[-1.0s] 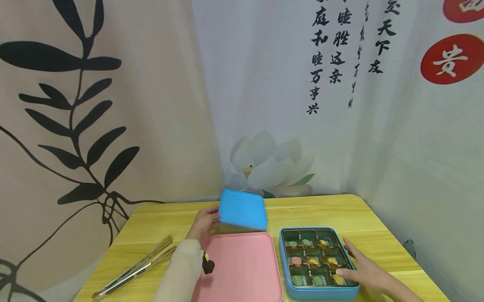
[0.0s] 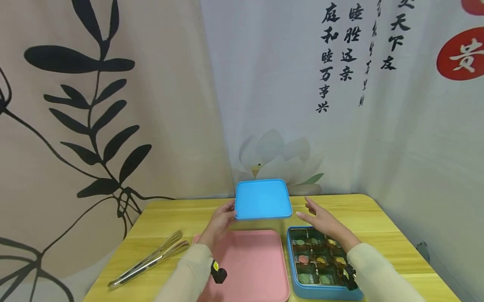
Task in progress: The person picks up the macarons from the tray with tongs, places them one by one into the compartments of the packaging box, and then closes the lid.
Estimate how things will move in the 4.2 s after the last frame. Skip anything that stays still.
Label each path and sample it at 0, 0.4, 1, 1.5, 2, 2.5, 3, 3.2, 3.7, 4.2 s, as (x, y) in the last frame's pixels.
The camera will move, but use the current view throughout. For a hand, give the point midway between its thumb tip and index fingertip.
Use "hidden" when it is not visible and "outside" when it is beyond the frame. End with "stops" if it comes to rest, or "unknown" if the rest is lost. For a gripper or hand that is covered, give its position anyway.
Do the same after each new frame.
blue square box lid: (263, 200) (270, 203) (269, 205) (267, 209) (270, 211) (268, 208) (268, 206) (269, 206) (267, 204) (267, 199)
left hand: (232, 205) (238, 208) (236, 208) (234, 201) (237, 202) (236, 199) (235, 199) (236, 200) (234, 196) (235, 195)
right hand: (297, 204) (289, 198) (290, 200) (289, 202) (291, 198) (290, 196) (291, 196) (291, 196) (289, 193) (289, 190)

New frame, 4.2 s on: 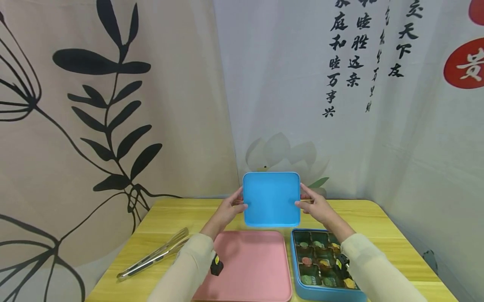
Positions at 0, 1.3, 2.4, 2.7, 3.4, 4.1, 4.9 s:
blue square box lid: (271, 200) (279, 203) (284, 209) (286, 210) (291, 213) stops
left hand: (241, 195) (249, 203) (254, 209) (256, 210) (261, 214) stops
right hand: (294, 192) (299, 200) (307, 205) (309, 206) (315, 211) stops

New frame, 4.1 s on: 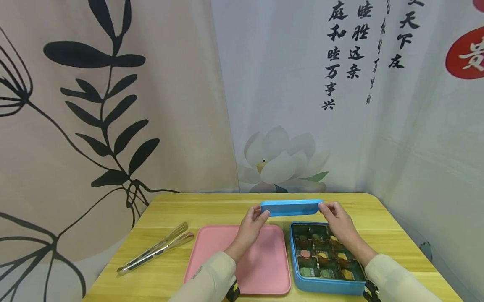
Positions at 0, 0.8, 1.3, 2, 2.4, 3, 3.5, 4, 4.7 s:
blue square box lid: (290, 208) (290, 209) (293, 209) (300, 213) (307, 220) (317, 230) (324, 238) (329, 243) (328, 250)
left hand: (261, 208) (260, 209) (261, 210) (268, 216) (275, 223) (284, 232) (290, 242) (296, 249) (298, 261)
right hand: (317, 206) (316, 207) (318, 209) (325, 218) (333, 227) (345, 240) (354, 252) (359, 257) (359, 268)

